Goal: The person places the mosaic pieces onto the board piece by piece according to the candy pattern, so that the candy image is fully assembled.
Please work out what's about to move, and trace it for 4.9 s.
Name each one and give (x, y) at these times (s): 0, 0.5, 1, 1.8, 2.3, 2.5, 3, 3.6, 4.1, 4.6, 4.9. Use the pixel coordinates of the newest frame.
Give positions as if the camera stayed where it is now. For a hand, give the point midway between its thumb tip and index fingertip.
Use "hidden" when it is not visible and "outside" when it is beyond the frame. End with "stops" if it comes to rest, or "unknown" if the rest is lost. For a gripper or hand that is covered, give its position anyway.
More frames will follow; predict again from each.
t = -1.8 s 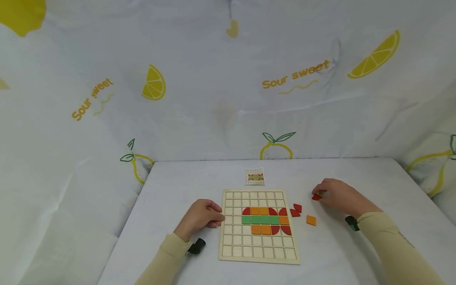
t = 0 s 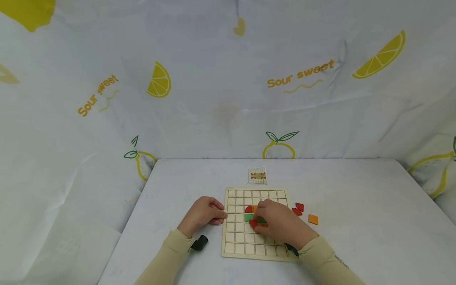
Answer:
red quarter-circle mosaic tile: (297, 211) (297, 211) (297, 211) (297, 211) (297, 211) (297, 211) (297, 211) (290, 206) (257, 204) (241, 205) (240, 207)
right hand: (261, 228) (258, 230) (256, 230) (257, 231) (279, 218) (295, 214) (302, 216) (295, 212) (263, 208) (246, 210) (246, 212)

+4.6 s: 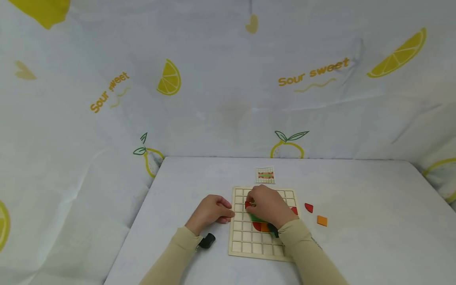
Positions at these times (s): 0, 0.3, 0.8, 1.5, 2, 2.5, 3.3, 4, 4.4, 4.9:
orange square mosaic tile: (322, 221) (322, 221) (322, 221) (322, 221) (322, 221) (322, 221) (322, 221) (323, 219) (310, 215) (278, 210)
right hand: (253, 209) (253, 211) (253, 211) (252, 211) (253, 211) (254, 210) (324, 220) (329, 224) (316, 220) (284, 215)

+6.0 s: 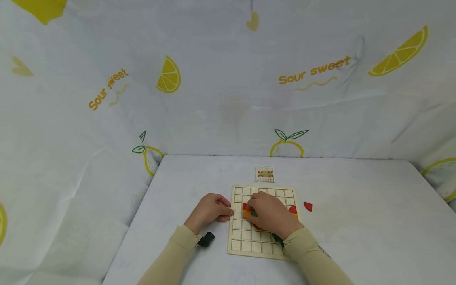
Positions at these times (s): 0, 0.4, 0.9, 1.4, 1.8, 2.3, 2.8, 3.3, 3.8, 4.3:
red quarter-circle mosaic tile: (309, 207) (309, 207) (309, 207) (309, 207) (309, 207) (308, 205) (305, 204) (300, 203) (271, 207) (249, 220)
right hand: (254, 218) (253, 218) (253, 218) (286, 209) (321, 212) (317, 211) (312, 209) (305, 208) (274, 213) (253, 225)

